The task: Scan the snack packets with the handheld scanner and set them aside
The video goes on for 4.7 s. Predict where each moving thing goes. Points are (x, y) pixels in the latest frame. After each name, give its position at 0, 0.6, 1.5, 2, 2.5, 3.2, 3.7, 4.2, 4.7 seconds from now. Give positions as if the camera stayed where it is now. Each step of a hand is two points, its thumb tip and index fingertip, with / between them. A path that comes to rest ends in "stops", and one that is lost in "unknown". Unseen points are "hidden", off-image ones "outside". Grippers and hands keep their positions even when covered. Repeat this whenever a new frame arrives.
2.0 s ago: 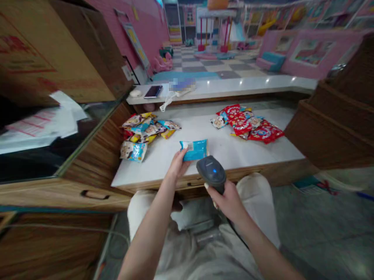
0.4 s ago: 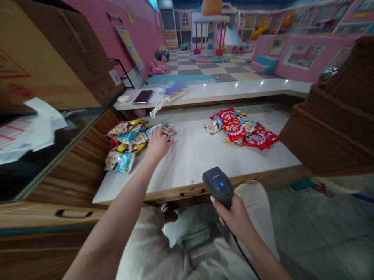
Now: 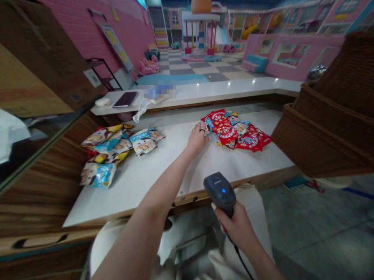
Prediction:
gray handheld barcode scanner: (220, 192) (216, 196) (205, 200) (198, 203) (196, 202) (202, 202) (209, 200) (222, 195) (223, 196)
blue and white snack packet: (205, 127) (199, 136) (177, 162) (177, 163) (179, 160) (174, 161) (137, 138) (140, 165) (140, 165)
red square snack packet: (226, 133) (226, 133) (226, 133) (226, 133) (226, 133) (226, 133) (226, 133) (212, 138) (209, 141)
left hand: (210, 137)/(206, 124) (196, 146)/(197, 135) (170, 159)/(176, 159) (171, 159)/(174, 162) (170, 160)/(175, 159) (165, 159)/(169, 159) (144, 144)/(143, 136) (212, 150)/(210, 135) (208, 147)/(207, 136)

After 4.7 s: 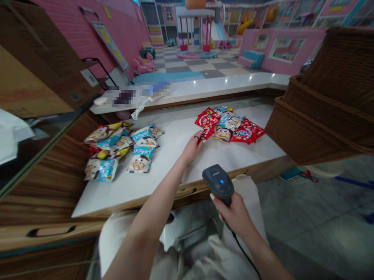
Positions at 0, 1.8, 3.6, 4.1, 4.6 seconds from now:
gray handheld barcode scanner: (219, 184) (197, 188) stops
red square snack packet: (205, 135) (179, 154) hidden (179, 154) (178, 155)
left hand: (205, 141)/(203, 131) (183, 158)/(182, 154) unknown
right hand: (213, 198)/(219, 205) (191, 205)/(196, 209) stops

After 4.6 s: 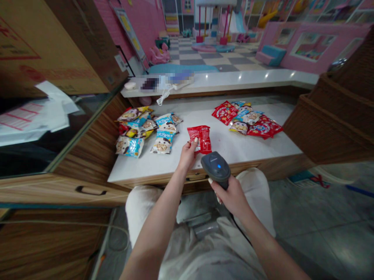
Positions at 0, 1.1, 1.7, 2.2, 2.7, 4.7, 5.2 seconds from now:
gray handheld barcode scanner: (216, 169) (215, 169) (223, 170) (233, 170) (250, 168) (220, 165) (221, 165)
red square snack packet: (200, 139) (199, 139) (164, 127) (153, 137) stops
yellow snack packet: (238, 127) (238, 127) (238, 127) (238, 127) (241, 126) (204, 141) (205, 140)
left hand: (199, 137)/(199, 140) (192, 136)/(195, 138) (169, 131)/(165, 125) (187, 136)/(184, 123) (240, 135)/(245, 124) (196, 136)/(197, 137) (201, 139)/(198, 138)
right hand: (211, 182)/(216, 187) (209, 182)/(215, 187) (215, 182)/(221, 188) (226, 182)/(231, 188) (243, 177)/(244, 184) (213, 178)/(219, 185) (215, 178)/(219, 184)

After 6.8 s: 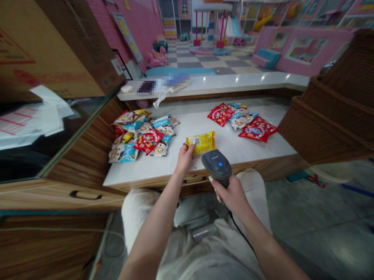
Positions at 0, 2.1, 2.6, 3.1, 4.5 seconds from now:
gray handheld barcode scanner: (217, 166) (238, 167) (236, 167) (224, 172) (213, 168)
yellow snack packet: (201, 143) (163, 122) stops
red oblong snack packet: hidden (218, 114) (213, 119) (195, 143) (196, 145)
left hand: (196, 141)/(195, 141) (222, 127)/(217, 113) (214, 126)/(212, 116) (185, 146)/(187, 142) (188, 141)/(193, 144)
right hand: (211, 179)/(216, 185) (231, 174)/(233, 182) (230, 177)/(234, 185) (218, 185)/(222, 190) (207, 183)/(212, 189)

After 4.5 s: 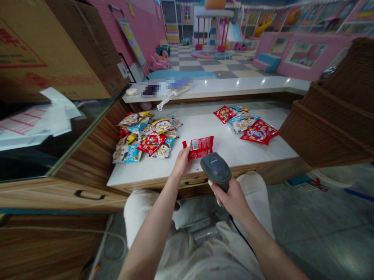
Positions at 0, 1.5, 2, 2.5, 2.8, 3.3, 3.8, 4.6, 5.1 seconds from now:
gray handheld barcode scanner: (216, 170) (263, 173) (248, 173) (233, 172) (226, 172) (223, 173) (224, 173) (226, 174) (237, 171)
red oblong snack packet: (199, 147) (154, 126) (154, 126) (154, 126) (154, 126) (154, 126) (154, 126) hidden hidden
red square snack packet: (259, 132) (262, 131) (246, 136) (208, 143) (208, 145) (207, 145) (207, 145) (158, 124) (155, 121)
left hand: (192, 143)/(196, 146) (253, 144)/(259, 131) (244, 137)/(244, 135) (201, 139)/(200, 141) (205, 143)/(202, 141) (204, 142)/(201, 142) (204, 142)/(201, 141) (167, 129)/(159, 118) (213, 130)/(211, 117)
right hand: (210, 184)/(215, 190) (253, 182)/(255, 189) unknown

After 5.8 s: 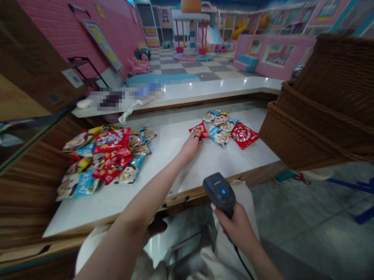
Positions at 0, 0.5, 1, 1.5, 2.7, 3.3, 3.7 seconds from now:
gray handheld barcode scanner: (220, 193) (209, 204) (201, 204) (193, 205) (189, 205) (188, 204) (195, 203)
red oblong snack packet: (199, 131) (172, 161) (171, 169) (172, 173) (170, 172) (170, 171) hidden
left hand: (200, 142)/(202, 131) (163, 170)/(164, 159) (165, 169)/(165, 164) (169, 170)/(167, 168) (159, 168)/(164, 169) (160, 168)/(164, 168) unknown
right hand: (215, 208)/(220, 216) (201, 224)/(209, 231) unknown

